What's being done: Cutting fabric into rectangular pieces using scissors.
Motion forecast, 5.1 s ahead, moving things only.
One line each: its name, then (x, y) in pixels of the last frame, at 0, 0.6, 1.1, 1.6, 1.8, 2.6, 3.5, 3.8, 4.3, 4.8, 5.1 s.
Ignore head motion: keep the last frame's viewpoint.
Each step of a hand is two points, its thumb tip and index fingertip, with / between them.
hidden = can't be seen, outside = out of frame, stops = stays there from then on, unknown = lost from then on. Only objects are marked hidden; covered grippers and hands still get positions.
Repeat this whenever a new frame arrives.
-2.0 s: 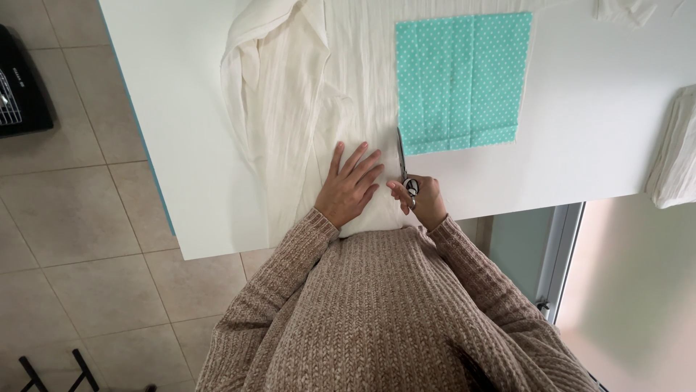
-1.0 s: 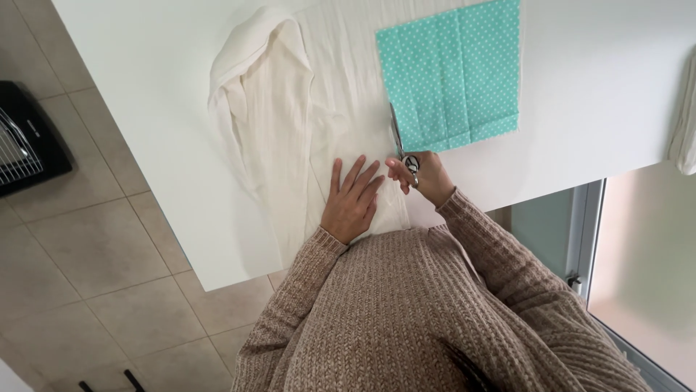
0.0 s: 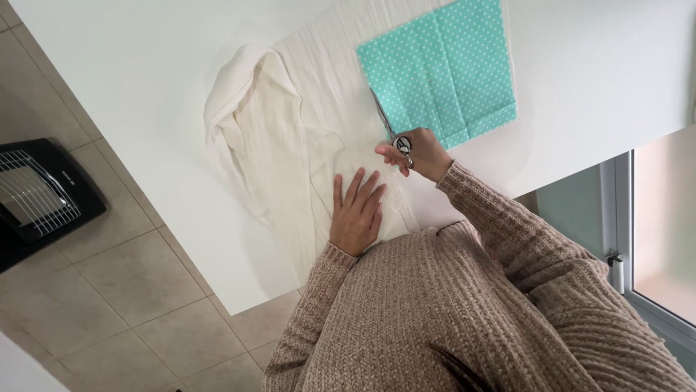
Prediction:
metal scissors: (394, 133) (388, 121) (383, 108) (383, 96) (390, 104) (414, 194) (552, 65) outside outside outside outside
teal polka-dot fabric square: (440, 79) (440, 79) (440, 79) (440, 79) (440, 79) (440, 79) (418, 75) (389, 103) (406, 71) (410, 62) (412, 60)
large cream fabric sheet: (302, 139) (303, 141) (303, 144) (306, 144) (306, 146) (310, 142) (284, 127) stops
left hand: (380, 202)/(385, 183) (381, 202)/(387, 183) (382, 204)/(387, 185) (384, 204)/(389, 186) (344, 231)/(324, 223) (318, 274)/(320, 260) (431, 136)/(416, 96) (464, 68)/(440, 38) (486, 35)/(459, 3) (487, 24)/outside (486, 23)/outside
right hand: (377, 153)/(389, 162) (373, 142)/(384, 151) (366, 124)/(378, 135) (367, 116)/(382, 128) (378, 122)/(387, 134) (397, 217)/(411, 208) (539, 99)/(538, 65) (556, 30)/(556, 13) outside outside outside

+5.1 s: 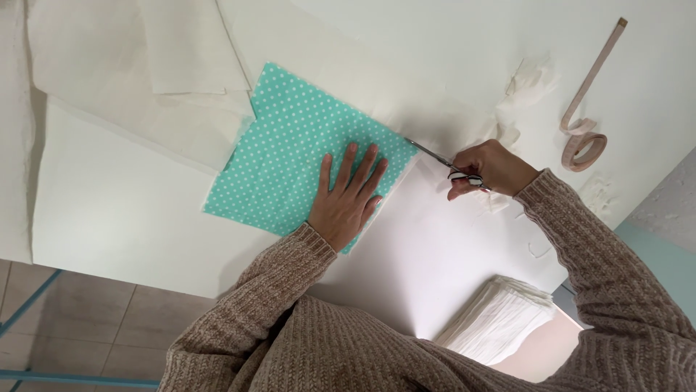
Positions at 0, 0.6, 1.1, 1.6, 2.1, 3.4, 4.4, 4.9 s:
metal scissors: (452, 168) (445, 162) (438, 153) (432, 147) (418, 139) (401, 126) (378, 115) (370, 109)
teal polka-dot fabric square: (308, 160) (310, 157) (311, 156) (312, 157) (314, 157) (320, 158) (326, 159) (328, 161)
right hand: (450, 199)/(467, 185) (440, 194)/(465, 178) (434, 185)/(452, 172) (427, 181)/(445, 165) (412, 172)/(431, 156) (404, 159)/(423, 147) (378, 154)/(408, 127) (374, 146)/(399, 122)

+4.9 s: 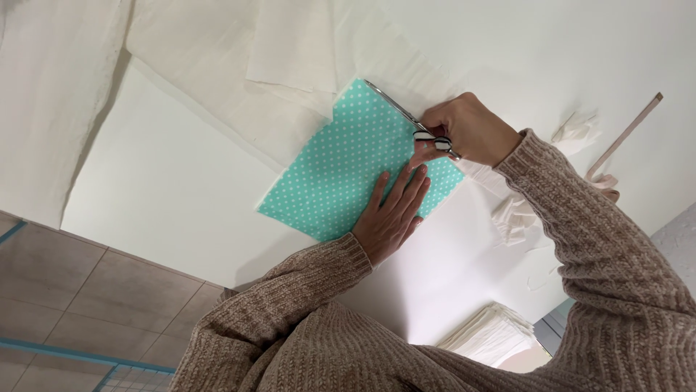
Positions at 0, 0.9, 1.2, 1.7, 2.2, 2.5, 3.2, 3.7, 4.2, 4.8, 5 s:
metal scissors: (420, 126) (406, 112) (406, 127) (464, 218) (391, 294) (338, 282) (256, 217) (250, 211) (250, 203) (254, 195) (253, 195)
teal polka-dot fabric square: (360, 167) (361, 169) (357, 173) (295, 143) (321, 188) (331, 180) (333, 155) stops
left hand: (420, 214)/(429, 178) (419, 216)/(429, 181) (414, 222)/(424, 187) (350, 173)/(364, 146) (355, 255)/(362, 251) (353, 233)/(375, 233) (255, 177)/(256, 174) (258, 175)/(254, 178) (259, 175)/(257, 179) (257, 176)/(255, 179) (254, 167)/(251, 168)
right hand: (416, 161)/(446, 143) (407, 149)/(427, 139) (400, 158)/(418, 148) (444, 223)/(440, 221) (371, 291)/(375, 286) (312, 289)/(326, 275) (234, 228)/(234, 233) (229, 218)/(231, 224) (228, 212)/(229, 218) (230, 202)/(231, 211) (231, 203)/(231, 209)

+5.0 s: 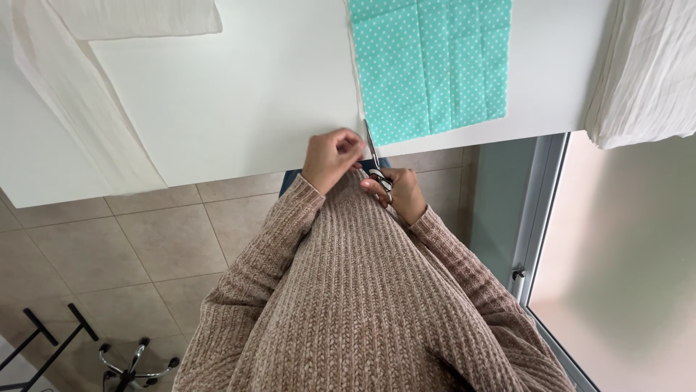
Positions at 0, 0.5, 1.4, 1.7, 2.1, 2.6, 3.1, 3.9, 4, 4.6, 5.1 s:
metal scissors: (376, 166) (375, 160) (373, 148) (372, 138) (372, 124) (370, 107) (373, 93) (372, 64) (372, 63) (402, 85) (530, 130)
thin white fabric strip: (359, 98) (360, 97) (358, 100) (359, 98) (360, 97) (360, 96) (363, 99) (369, 123) (369, 123) (369, 136) outside
left hand: (360, 144)/(360, 146) (362, 131)/(363, 134) (360, 137)/(360, 140) (363, 138)/(362, 140) (365, 138)/(363, 141) (364, 139)/(361, 141) (363, 143)/(364, 144) (367, 147)/(368, 145) (367, 147)/(368, 145) (381, 174)/(378, 173) outside
right hand: (363, 184)/(368, 188) (360, 179)/(369, 190) (361, 164)/(370, 176) (361, 157)/(369, 170) (358, 146)/(368, 160) (360, 132)/(370, 147) (357, 118)/(371, 134) (355, 91)/(363, 108) (357, 92)/(364, 107) (377, 107)/(385, 117) (483, 149)/(517, 128)

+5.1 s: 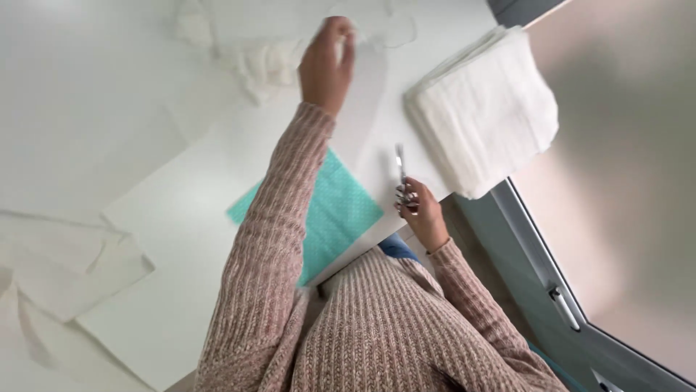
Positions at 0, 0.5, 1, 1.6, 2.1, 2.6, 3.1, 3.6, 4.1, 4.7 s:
metal scissors: (403, 183) (409, 132) (438, 136) stops
teal polka-dot fabric square: (315, 218) (326, 202) (382, 187) (497, 117) (513, 91) (514, 89) (515, 101) (517, 125) (502, 113) (495, 113)
thin white fabric strip: (344, 46) (364, 20) stops
left hand: (349, 32)/(349, 26) (332, 163)/(320, 145) (367, 149)/(359, 136) (493, 62)/(498, 49) (521, 28)/(525, 22) (478, 59)/(477, 38) (490, 85)/(505, 55) (499, 75)/(523, 62) (512, 136)/(528, 106) (496, 165)/(512, 152)
right hand: (400, 205)/(408, 178) (400, 171)/(404, 142) (414, 196)/(414, 196) (539, 123)/(535, 115) (551, 107)/(547, 105) (552, 117)/(542, 114) (550, 134)/(545, 135) (557, 163)/(551, 163) (548, 143)/(533, 142) (520, 192)/(513, 189)

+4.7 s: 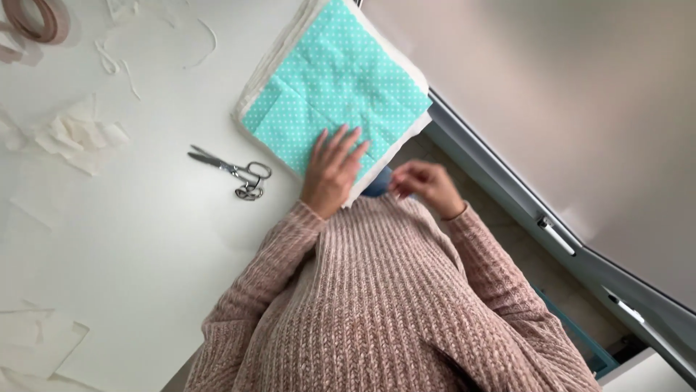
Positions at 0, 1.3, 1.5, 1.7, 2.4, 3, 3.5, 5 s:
teal polka-dot fabric square: (335, 96) (329, 83) (316, 145) (254, 302) (142, 207) (109, 282) (109, 286) hidden
large cream fabric sheet: (38, 348) (38, 348) (38, 348) (38, 348) outside (6, 360) outside outside
left hand: (358, 158)/(368, 139) (301, 221)/(284, 208) (255, 251)/(231, 241) (188, 306)/(158, 305) outside outside outside outside
right hand: (398, 178)/(392, 174) (394, 73)/(390, 76) (292, 162)/(287, 166) (204, 263)/(219, 263) (34, 176)/outside (90, 275)/(76, 270) (56, 291)/(24, 273) unknown

